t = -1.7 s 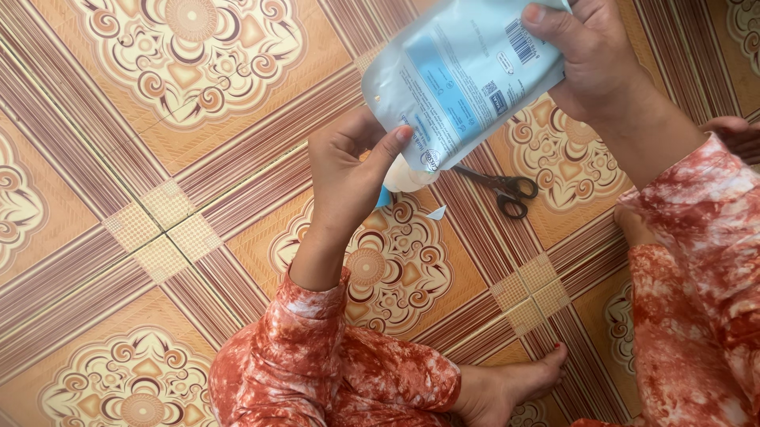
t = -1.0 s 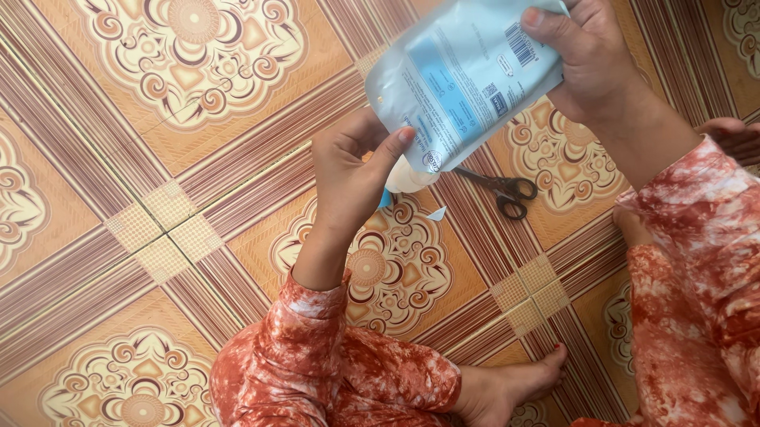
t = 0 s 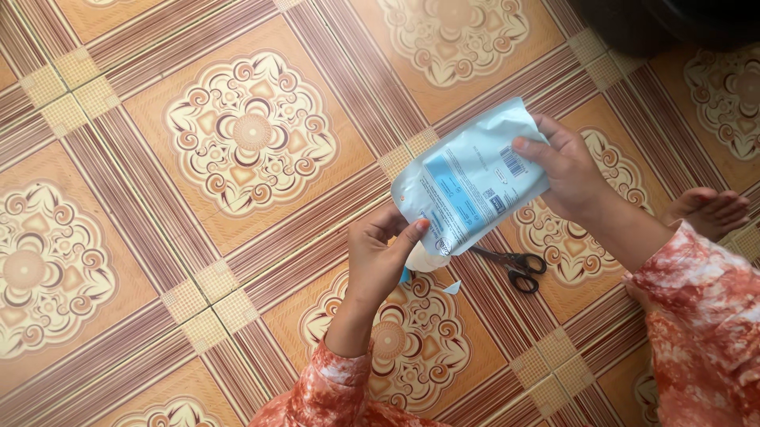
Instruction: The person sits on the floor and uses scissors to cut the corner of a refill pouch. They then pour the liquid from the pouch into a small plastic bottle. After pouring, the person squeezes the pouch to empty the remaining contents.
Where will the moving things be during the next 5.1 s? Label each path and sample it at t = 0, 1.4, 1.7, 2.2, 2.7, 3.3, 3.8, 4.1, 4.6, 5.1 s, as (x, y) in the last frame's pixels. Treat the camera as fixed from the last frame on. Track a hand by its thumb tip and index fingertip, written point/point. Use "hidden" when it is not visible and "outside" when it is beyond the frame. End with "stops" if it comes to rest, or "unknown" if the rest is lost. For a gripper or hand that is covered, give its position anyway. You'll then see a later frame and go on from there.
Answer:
left hand: (426, 223)/(425, 211) (431, 223)/(428, 207) (430, 221)/(427, 208) (428, 216)/(427, 210) (432, 219)/(439, 209) (428, 213)/(437, 204) stops
right hand: (519, 142)/(507, 126) (529, 139)/(522, 129) (531, 140)/(525, 131) (530, 141)/(527, 131) (531, 139)/(525, 130) (527, 142)/(523, 127) (529, 142)/(527, 128) (536, 152)/(525, 127) (576, 136)/(549, 141) (573, 125)/(552, 140)

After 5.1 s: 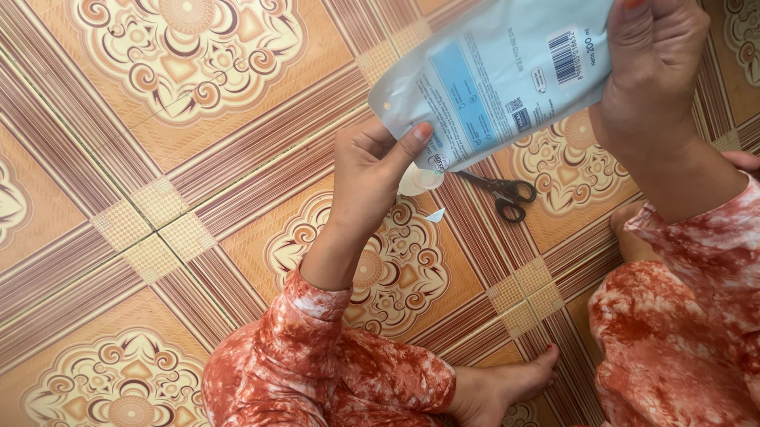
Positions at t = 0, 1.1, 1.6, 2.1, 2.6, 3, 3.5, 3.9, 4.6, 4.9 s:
left hand: (429, 129)/(437, 117) (428, 130)/(438, 117) (436, 135)/(443, 125) (439, 136)/(447, 135) (436, 135)/(445, 133) (437, 133)/(446, 127) stops
right hand: (630, 16)/(592, 40) (635, 13)/(604, 40) (636, 15)/(604, 32) (635, 18)/(603, 35) (640, 22)/(607, 41) (638, 31)/(608, 51) (635, 34)/(605, 59) (635, 29)/(603, 58) (617, 12)/(589, 48) (602, 0)/(572, 23)

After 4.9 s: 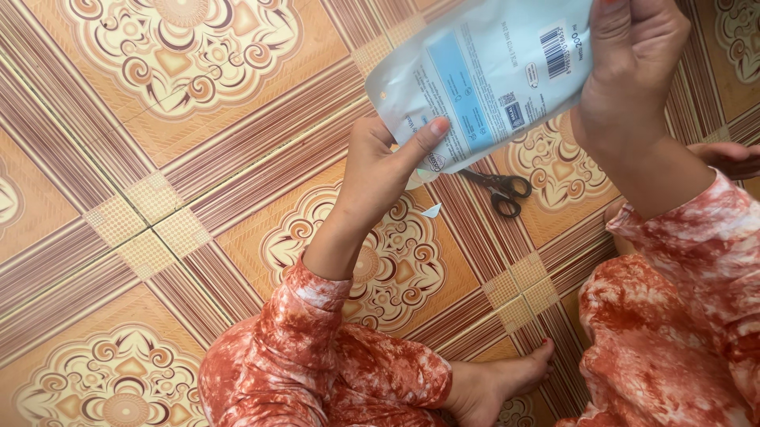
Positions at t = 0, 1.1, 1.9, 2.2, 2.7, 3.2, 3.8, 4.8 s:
light blue refill pouch: (481, 74) (466, 86) (512, 152) (460, 194) (454, 113) (428, 108) (427, 115) (424, 95)
left hand: (443, 126)/(451, 125) (383, 77)/(394, 100) (404, 79)/(396, 38) (448, 197)/(455, 159) (410, 160)/(412, 129) (382, 156)/(383, 136) (388, 157)/(378, 128) (380, 120)/(362, 77)
right hand: outside/(577, 22) (533, 36)/(495, 43) (514, 161)/(493, 159) (483, 183)/(437, 181) (423, 189)/(452, 125) (418, 161)/(420, 142) (382, 172)/(384, 153) (380, 144)/(388, 115)

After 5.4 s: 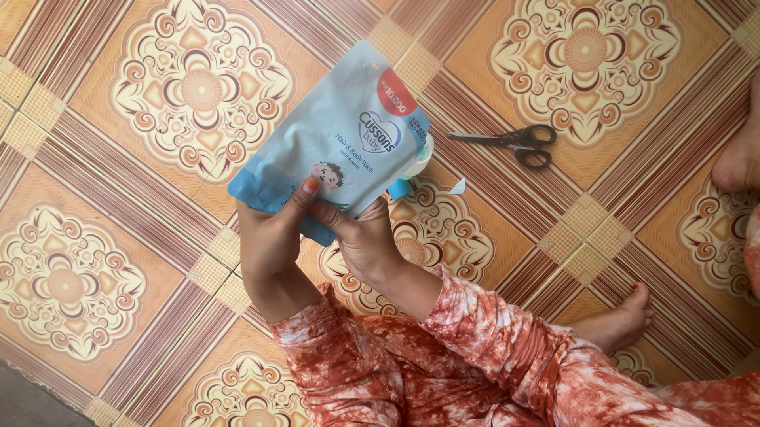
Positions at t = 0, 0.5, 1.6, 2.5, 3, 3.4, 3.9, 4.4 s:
left hand: (311, 183)/(295, 155) (307, 184)/(288, 156) (310, 184)/(294, 162) (313, 184)/(299, 163) (316, 186)/(309, 171) (317, 185)/(312, 173) (326, 185)/(325, 174) (325, 186)/(324, 178)
right hand: (317, 206)/(319, 176) (314, 208)/(316, 178) (319, 207)/(319, 178) (322, 206)/(320, 180) (326, 202)/(321, 181) (349, 191)/(323, 177) stops

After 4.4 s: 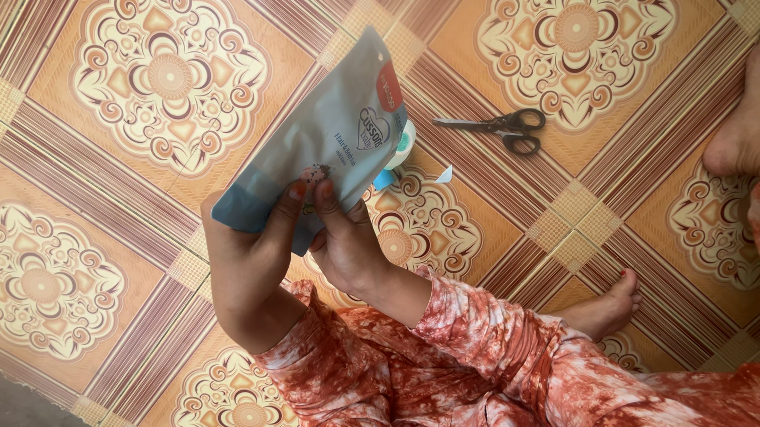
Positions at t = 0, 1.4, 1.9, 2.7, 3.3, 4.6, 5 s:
light blue refill pouch: (323, 145) (314, 164) (302, 185) (317, 181) (331, 137) (326, 133) (328, 129)
left hand: (300, 187)/(298, 178) (285, 200)/(287, 195) (293, 205)/(293, 196) (305, 235)/(263, 168) (310, 167)/(329, 168) (336, 141)/(337, 131) (353, 146)/(351, 131)
right hand: (330, 185)/(306, 177) (448, 122)/(438, 76) (310, 179)/(275, 144) (343, 122)/(337, 121) (358, 88)/(358, 85) (360, 71)/(366, 70) (357, 66)/(366, 67)

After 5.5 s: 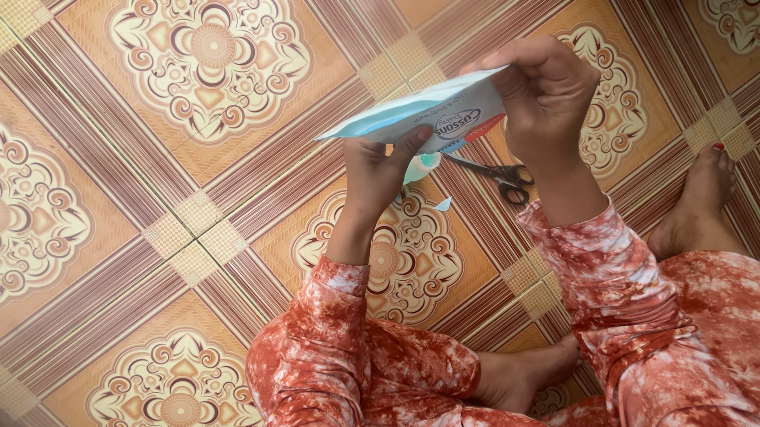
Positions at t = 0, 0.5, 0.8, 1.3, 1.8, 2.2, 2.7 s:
light blue refill pouch: (424, 115) (420, 113) (419, 116) (419, 119) (419, 115) (428, 118) (442, 112)
left hand: (429, 134)/(428, 121) (435, 136)/(431, 117) (437, 134)/(431, 118) (440, 138)/(428, 121) (439, 137)/(429, 114) (439, 151)/(428, 120) (445, 161)/(432, 125)
right hand: (493, 63)/(491, 65) (485, 65)/(487, 69) (486, 66)/(486, 71) (484, 69)/(483, 71) (486, 72)/(487, 68) (477, 108)/(482, 81) (491, 82)/(489, 70)

